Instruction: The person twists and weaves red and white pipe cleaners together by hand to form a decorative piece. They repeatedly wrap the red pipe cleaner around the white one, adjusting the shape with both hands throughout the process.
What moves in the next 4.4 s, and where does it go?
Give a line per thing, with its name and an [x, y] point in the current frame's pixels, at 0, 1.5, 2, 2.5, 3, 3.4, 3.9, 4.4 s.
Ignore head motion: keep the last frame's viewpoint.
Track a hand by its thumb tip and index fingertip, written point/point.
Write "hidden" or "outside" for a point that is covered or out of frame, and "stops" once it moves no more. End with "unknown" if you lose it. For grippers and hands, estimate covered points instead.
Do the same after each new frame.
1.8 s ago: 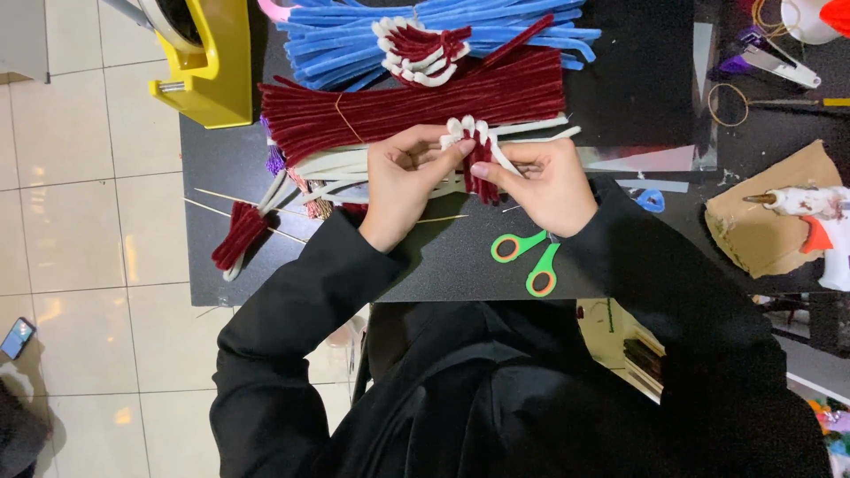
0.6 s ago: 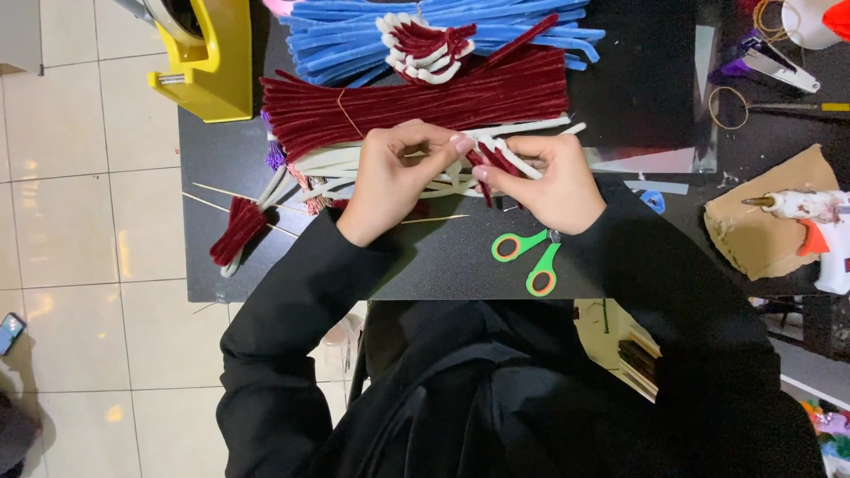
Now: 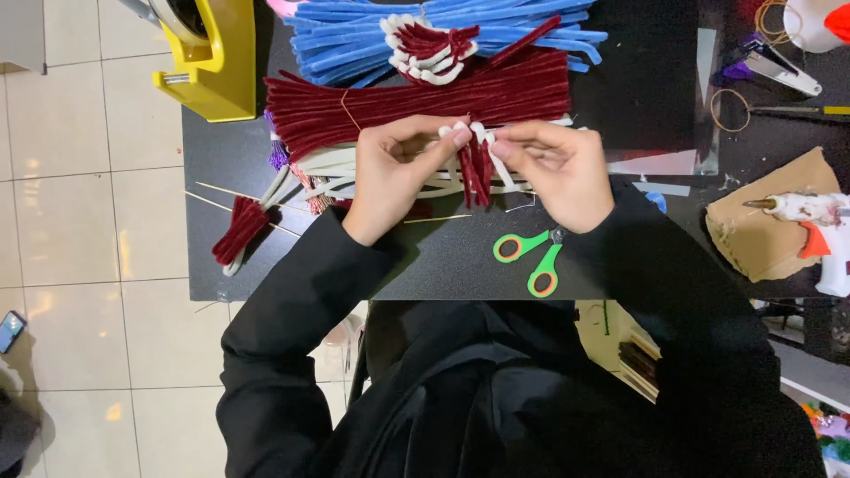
red and white woven pipe cleaner piece: [475, 159] [402, 223] [461, 225] [461, 226] [466, 213] [453, 207] [294, 197] [333, 207]
short red pipe cleaner: hidden [472, 142] [480, 188] [481, 191] [467, 220] hidden hidden hidden
short red pipe cleaner: [420, 210] hidden hidden hidden hidden hidden [379, 229] [409, 219]
left hand: [472, 135]/[470, 118] [392, 209]/[379, 189] [453, 216]/[449, 202] [452, 225]/[453, 213] [453, 223]/[447, 210] [436, 208]/[432, 198] [257, 209]/[249, 205] [306, 203]/[291, 192]
right hand: [495, 146]/[494, 133] [473, 168]/[475, 159] [468, 210]/[478, 197] [474, 207]/[479, 204] [466, 240]/[462, 237] [455, 231]/[449, 233] [390, 234]/[393, 226] [417, 222]/[410, 224]

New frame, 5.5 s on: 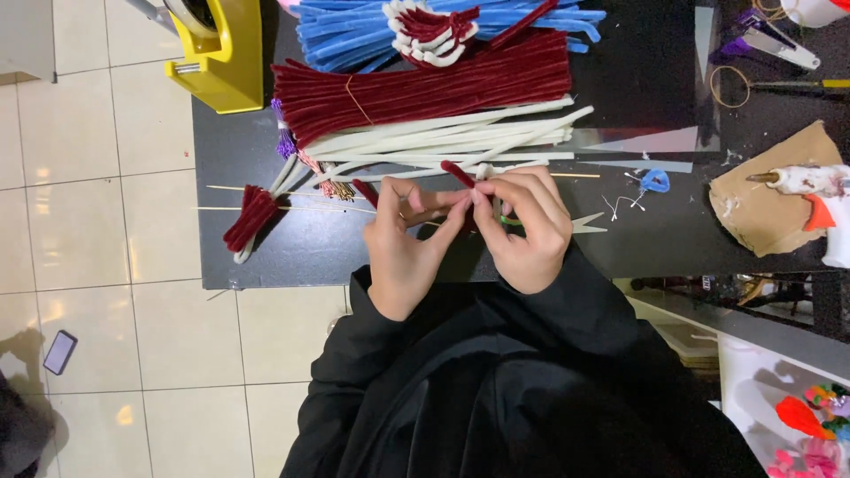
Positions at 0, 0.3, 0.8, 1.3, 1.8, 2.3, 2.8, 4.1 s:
red and white woven pipe cleaner piece: [478, 193] [477, 193] [458, 180] [470, 190] [463, 193] [474, 214] [464, 219] [463, 227]
left hand: [468, 204]/[425, 213] [466, 204]/[426, 217] [449, 195]/[406, 218] [456, 195]/[408, 222] [438, 190]/[389, 214] [449, 193]/[405, 208] [455, 192]/[411, 215] [458, 200]/[454, 188]
right hand: [477, 182]/[477, 184] [475, 185]/[473, 188] [476, 207]/[473, 206] [473, 209]/[460, 197] [483, 229]/[465, 219] [497, 188]/[497, 160] [472, 197]/[473, 189] [474, 191]/[470, 197]

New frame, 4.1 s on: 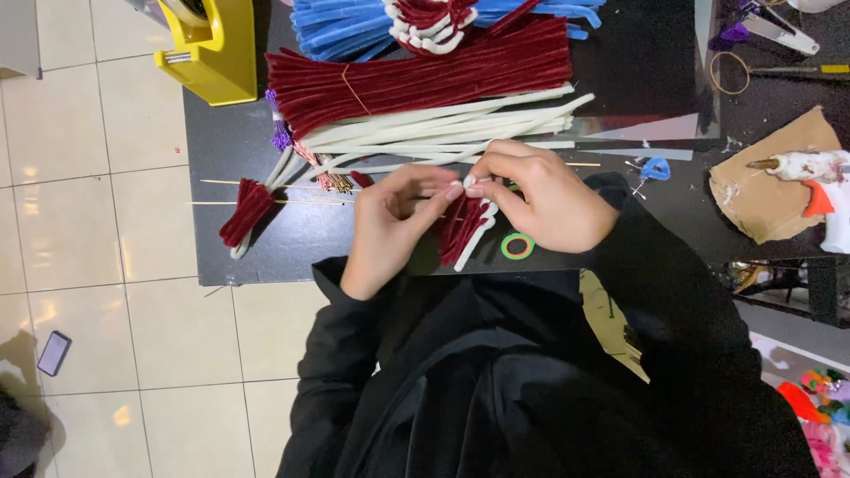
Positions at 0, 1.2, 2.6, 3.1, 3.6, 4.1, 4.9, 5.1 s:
red and white woven pipe cleaner piece: [466, 218] [471, 210] [485, 219] [330, 145] [373, 167] [463, 200] [457, 194] [459, 191]
short red pipe cleaner: [361, 179] [361, 179] [361, 179] [391, 174] [414, 170] [468, 154] [439, 184] [437, 185]
left hand: [461, 190]/[457, 178] [471, 186]/[471, 170] [467, 187]/[471, 180] [291, 150]/[287, 132] [342, 171]/[336, 165] [442, 195]/[438, 189] stops
right hand: [477, 182]/[472, 188] [483, 175]/[474, 174] [478, 191]/[477, 185] [432, 204]/[429, 201] [426, 172]/[416, 171] [469, 170]/[475, 160] [451, 192]/[456, 183] [453, 193]/[456, 195]

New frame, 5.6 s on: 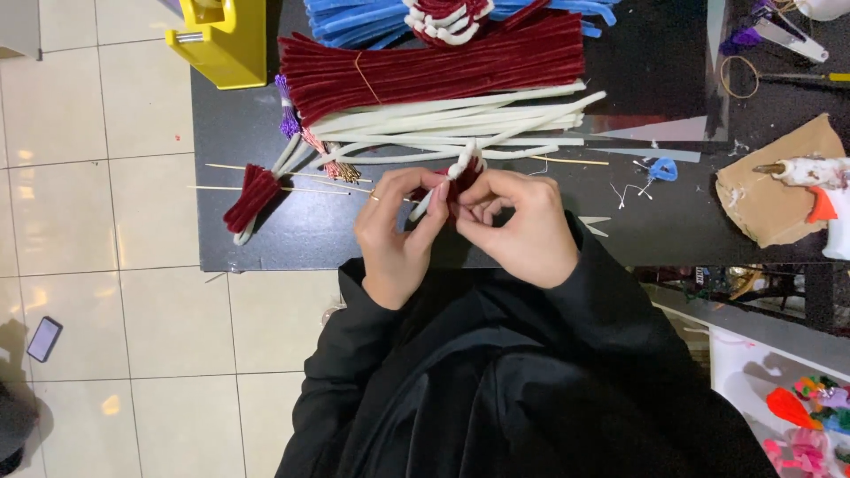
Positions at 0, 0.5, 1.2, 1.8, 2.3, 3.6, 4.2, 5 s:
red and white woven pipe cleaner piece: [461, 181] [484, 221] [482, 225] [482, 215] [478, 213] [480, 210] [482, 200] [481, 193]
left hand: [443, 185]/[441, 180] [466, 195]/[467, 197] [466, 195]/[467, 189] [473, 195]/[464, 178] [459, 182]/[458, 178] [499, 195]/[496, 190] [497, 190]/[493, 180] [494, 181]/[489, 165]
right hand: [461, 214]/[461, 204] [496, 191]/[485, 149] [478, 196]/[484, 198] [479, 183]/[472, 171] [470, 181]/[462, 173] [517, 205]/[516, 182] [512, 202]/[510, 178] [510, 197]/[511, 183]

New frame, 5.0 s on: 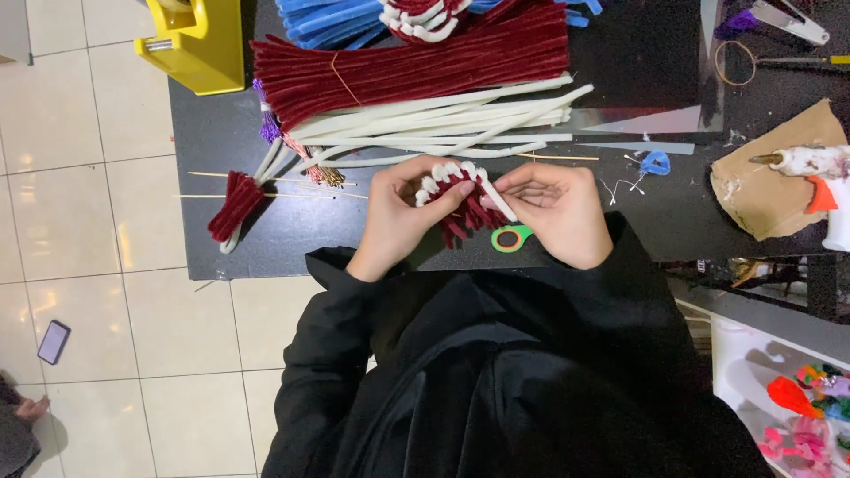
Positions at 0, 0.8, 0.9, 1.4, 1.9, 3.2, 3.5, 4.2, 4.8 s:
left hand: [473, 186]/[468, 169] [472, 202]/[474, 181] [478, 200]/[476, 187] [488, 186]/[473, 199] [492, 174]/[477, 194] [477, 164]/[475, 152] [473, 159]/[473, 150] [476, 184]/[466, 171] [468, 186]/[460, 173]
right hand: [493, 199]/[494, 186] [493, 196]/[496, 185] [485, 203]/[491, 189] [473, 218]/[480, 203] [491, 192]/[491, 180] [484, 193]/[474, 209] [482, 191]/[476, 216] stops

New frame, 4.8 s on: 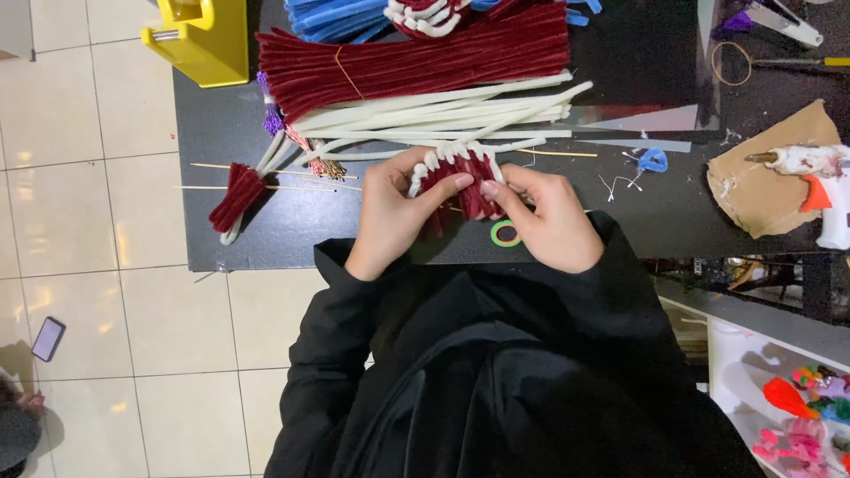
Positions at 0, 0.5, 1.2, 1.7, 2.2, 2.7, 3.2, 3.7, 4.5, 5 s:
left hand: [469, 177]/[462, 164] [472, 173]/[465, 164] [470, 169]/[461, 163] [480, 175]/[468, 167] [480, 171]/[469, 164] [480, 170]/[469, 156] [456, 167]/[456, 150] [452, 170]/[453, 155] [455, 177]/[461, 190] [456, 178]/[453, 151]
right hand: [486, 180]/[481, 204] [482, 177]/[489, 200] [501, 226]/[478, 196] [482, 188]/[476, 199] [473, 191]/[473, 218] [480, 179]/[476, 208] [493, 174]/[482, 194] [492, 178]/[483, 200] [489, 180]/[482, 204] [482, 183]/[476, 208]

